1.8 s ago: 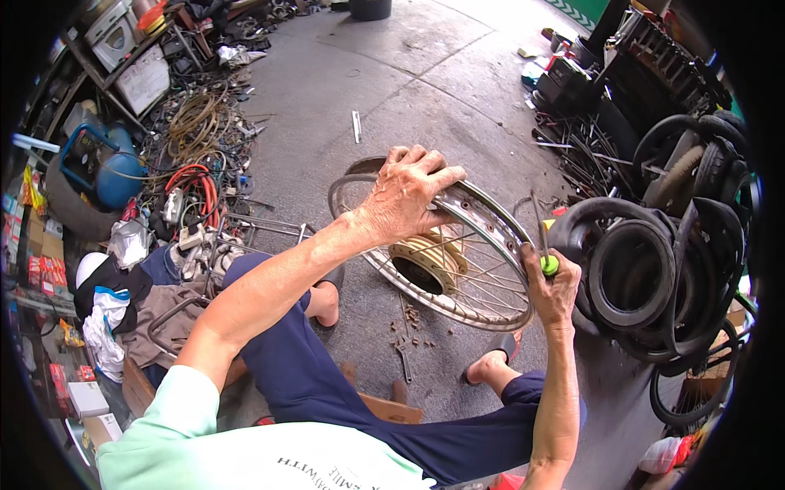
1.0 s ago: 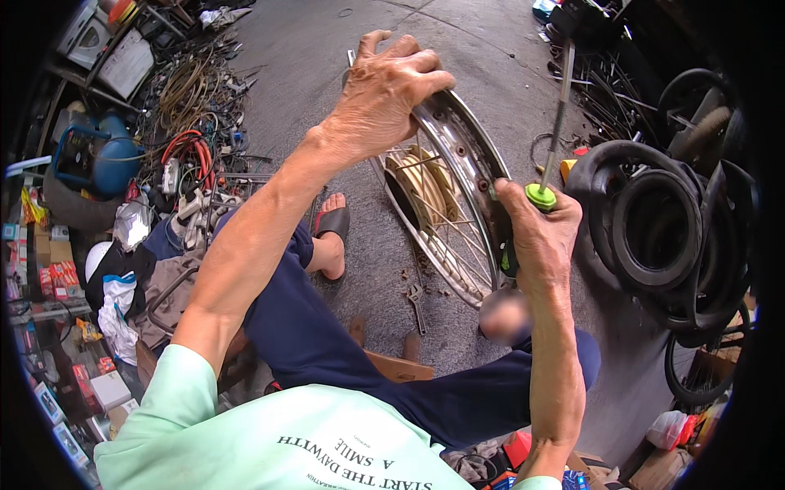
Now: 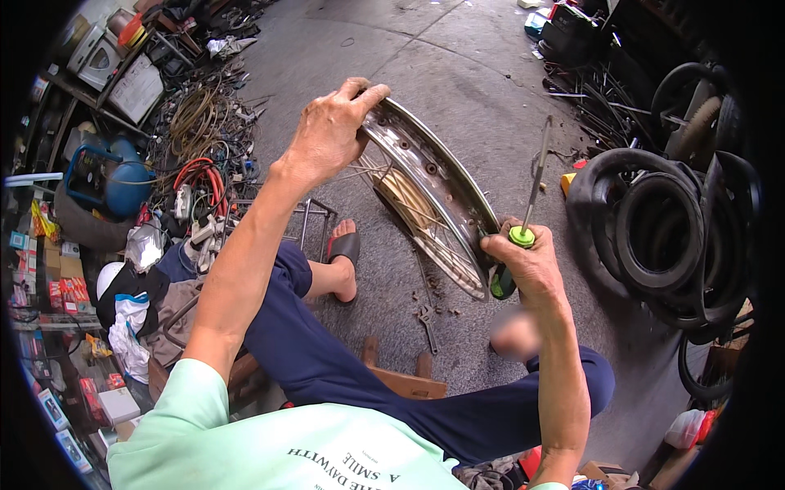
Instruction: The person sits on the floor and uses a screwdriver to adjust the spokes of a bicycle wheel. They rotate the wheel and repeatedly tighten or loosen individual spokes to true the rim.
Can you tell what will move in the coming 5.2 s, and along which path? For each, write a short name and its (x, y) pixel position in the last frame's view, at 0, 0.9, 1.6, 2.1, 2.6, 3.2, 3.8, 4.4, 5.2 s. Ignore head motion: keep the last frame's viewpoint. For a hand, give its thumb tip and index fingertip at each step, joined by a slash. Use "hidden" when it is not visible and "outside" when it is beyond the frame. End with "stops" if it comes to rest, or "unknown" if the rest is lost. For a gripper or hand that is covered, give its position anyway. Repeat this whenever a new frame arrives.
spoked metal wheel rim with hub: (429, 196) (424, 177) (408, 178) (410, 182) (399, 183) (401, 180) (398, 186) (398, 188) (408, 173)
green and black screwdriver: (522, 233) (532, 249) (528, 229) (484, 208) (483, 236) (538, 192) (425, 234) (443, 258) (487, 206)
left hand: (361, 125)/(382, 89) (475, 253)/(485, 246) (441, 185)/(444, 198) (441, 205)/(448, 218) (391, 205)/(402, 217) (397, 207)/(395, 229) (400, 206)/(410, 227) (364, 204)/(364, 249) (406, 173)/(409, 218)
right hand: (484, 241)/(487, 245) (497, 249)/(494, 252) (493, 221)/(500, 233) (460, 207)/(466, 215) (452, 246)/(457, 248) (519, 148)/(513, 155) (397, 240)/(400, 244) (412, 255)/(412, 260) (467, 171)/(464, 190)

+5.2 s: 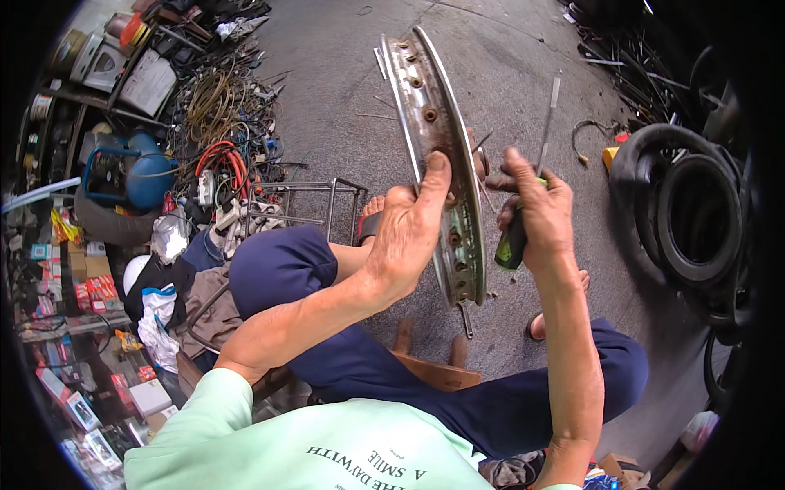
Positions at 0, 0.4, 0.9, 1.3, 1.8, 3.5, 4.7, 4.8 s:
spoked metal wheel rim with hub: (442, 153) (456, 185) (478, 198) (475, 187) (446, 183) (441, 188) (414, 172) (425, 172)
green and black screwdriver: (534, 190) (599, 180) (714, 221) (583, 213) (535, 199) (603, 362) (617, 265) (620, 285)
left hand: (440, 154)/(445, 204) (467, 115)/(468, 157) (513, 144)/(519, 177) (495, 232)/(524, 196) (473, 233)/(483, 215) (490, 243)/(504, 218) (477, 159)/(480, 199) (486, 165)/(491, 197)
right hand: (510, 149)/(506, 170) (609, 185)/(595, 165) (697, 264)/(736, 205) (553, 255)/(588, 208) (529, 247)/(546, 188) (603, 412)/(616, 377) (693, 290)/(716, 292) (673, 323)/(706, 308)

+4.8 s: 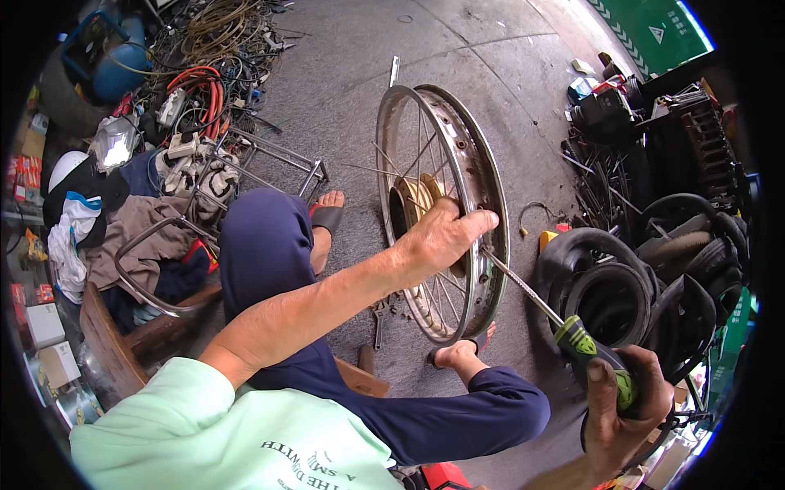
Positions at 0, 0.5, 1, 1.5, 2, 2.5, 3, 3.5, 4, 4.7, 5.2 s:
spoked metal wheel rim with hub: (435, 202) (439, 220) (440, 230) (439, 231) (441, 233) (439, 232) stops
green and black screwdriver: (569, 332) (554, 386) (543, 404) (543, 404) (552, 397) (551, 393) (550, 389) (547, 394) (555, 391) (565, 377) (559, 379)
left hand: (490, 220)/(478, 244) (495, 270)/(474, 297) (500, 284)/(483, 306) (500, 289)/(481, 317) (501, 286)/(487, 307) (498, 279)/(485, 300) (497, 272)/(480, 295) (500, 272)/(477, 301) (501, 277)/(474, 305) (499, 268)/(471, 299) (498, 270)/(475, 296)
right hand: (602, 358)/(620, 357) (558, 408)/(569, 418) (536, 427)/(558, 421) (544, 424)/(554, 428) (559, 420)/(578, 400) (550, 417)/(572, 404) (581, 394)/(567, 415) (551, 409)/(554, 416) (566, 411)/(587, 388) (605, 386)/(586, 393) (577, 419)/(592, 388)

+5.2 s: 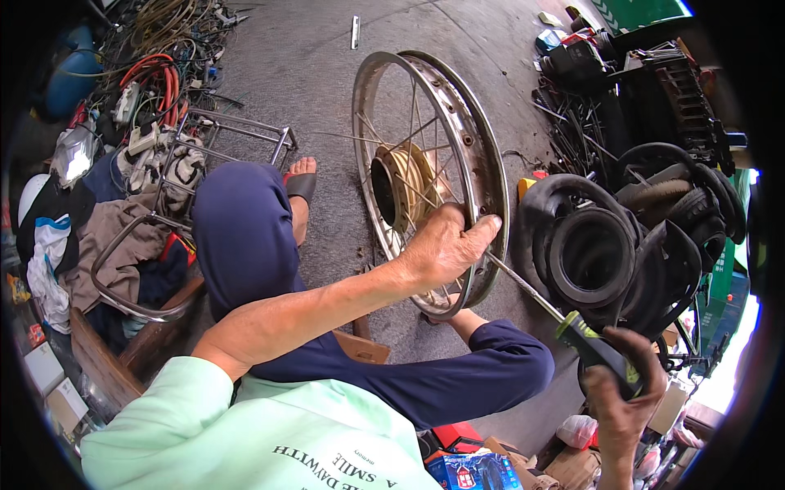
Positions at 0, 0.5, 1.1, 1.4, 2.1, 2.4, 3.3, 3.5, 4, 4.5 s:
green and black screwdriver: (570, 327) (564, 341) (571, 333) (564, 337) (569, 330) (563, 343) (559, 350) (563, 340) (559, 350) (556, 354)
left hand: (495, 222)/(473, 249) (498, 227)/(468, 259) (494, 234)/(467, 264) (495, 225)/(471, 259) (495, 221)/(469, 256) (490, 234)/(471, 245) (491, 238)/(472, 248) (497, 226)/(467, 247) (511, 220)/(468, 260) (513, 239)/(475, 265)
right hand: (593, 367)/(602, 335) (566, 387)/(589, 347) (597, 353)/(606, 332) (593, 344)/(577, 362) (589, 366)/(606, 349) (586, 364)/(580, 364) (563, 385)/(586, 350) (582, 372)/(591, 346) (566, 390)/(593, 350) (559, 401)/(584, 363)

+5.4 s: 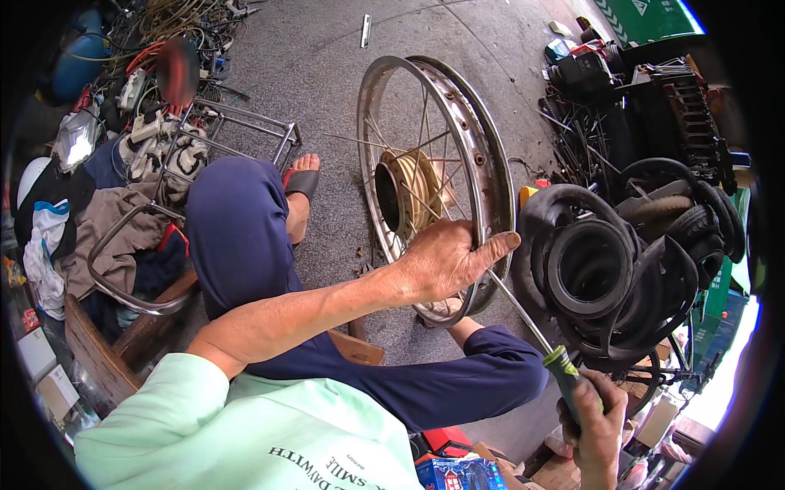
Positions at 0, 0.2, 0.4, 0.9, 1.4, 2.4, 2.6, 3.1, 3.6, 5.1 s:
spoked metal wheel rim with hub: (432, 190) (433, 189) (435, 192) (433, 191) (433, 190) (436, 197) (435, 197) (432, 196) (433, 196) (487, 182)
green and black screwdriver: (557, 359) (551, 363) (560, 358) (550, 364) (546, 369) (551, 372) (548, 376) (553, 371) (549, 372) (628, 251)
left hand: (517, 242)/(476, 265) (515, 241)/(480, 258) (517, 247)/(481, 266) (519, 247)/(478, 261) (504, 242)/(473, 245) (494, 255)/(468, 263) (492, 258)/(472, 266) (499, 257)/(486, 261) (498, 254)/(492, 256) (521, 155)/(517, 166)
right hand: (581, 380)/(578, 374) (567, 401)/(579, 373) (569, 394)/(587, 366) (562, 391)/(579, 357) (557, 388)/(548, 391) (561, 397)/(578, 371) (566, 401)/(577, 380) (553, 400)/(577, 369) (567, 380)/(556, 389) (661, 249)/(659, 262)

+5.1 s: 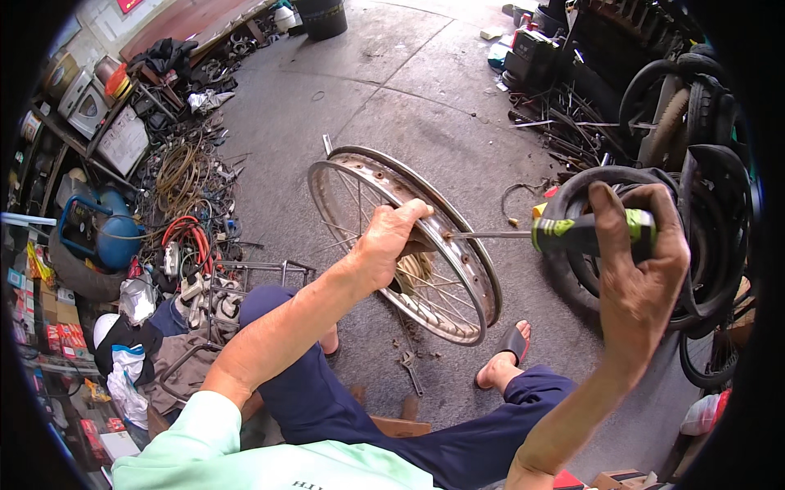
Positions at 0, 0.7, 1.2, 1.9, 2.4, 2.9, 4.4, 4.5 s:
spoked metal wheel rim with hub: (410, 247) (375, 255) (363, 257) (362, 258) (363, 260) stops
green and black screwdriver: (548, 234) (454, 266) (448, 266) (439, 263) (437, 276) (454, 280) (464, 269) (468, 270)
left hand: (428, 205)/(435, 216) (373, 213)/(385, 225) (364, 224)/(378, 235) (363, 227)/(374, 233) (367, 229)/(378, 240) (368, 237)/(375, 242) (383, 248)/(391, 239) (385, 247)/(393, 240)
right hand: (591, 196)/(615, 210) (501, 295)/(558, 237) (494, 298)/(548, 240) (481, 292)/(550, 221) (471, 323)/(543, 245) (490, 312)/(564, 249) (656, 228)/(606, 293) (660, 227)/(611, 292)

